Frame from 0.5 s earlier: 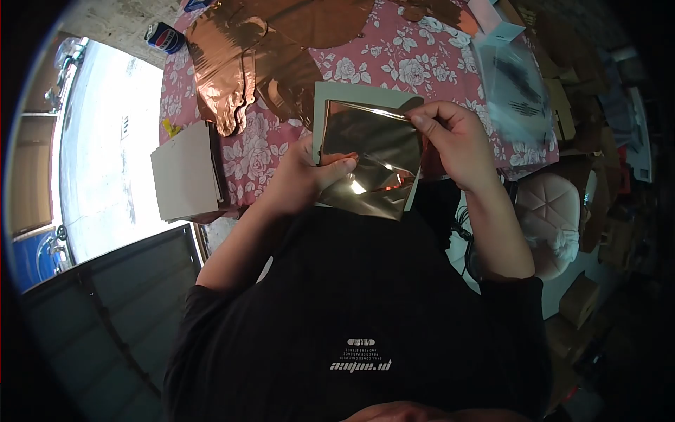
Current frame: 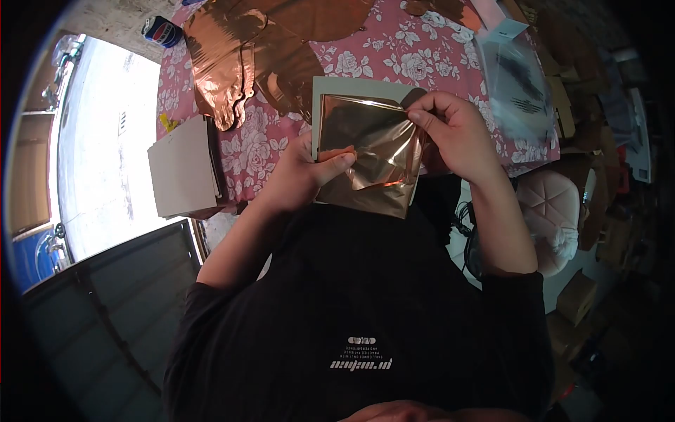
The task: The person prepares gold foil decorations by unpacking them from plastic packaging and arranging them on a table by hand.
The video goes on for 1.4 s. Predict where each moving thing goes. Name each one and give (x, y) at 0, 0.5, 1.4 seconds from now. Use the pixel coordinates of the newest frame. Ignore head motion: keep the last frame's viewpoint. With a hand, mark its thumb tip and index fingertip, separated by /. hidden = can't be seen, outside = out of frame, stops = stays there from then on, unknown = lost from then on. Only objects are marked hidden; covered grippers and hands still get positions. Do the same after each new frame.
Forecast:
left hand: (349, 159)/(353, 141) (345, 159)/(352, 145) (340, 133)/(355, 127)
right hand: (407, 124)/(406, 114) (394, 116)/(393, 107) (395, 122)/(399, 103)

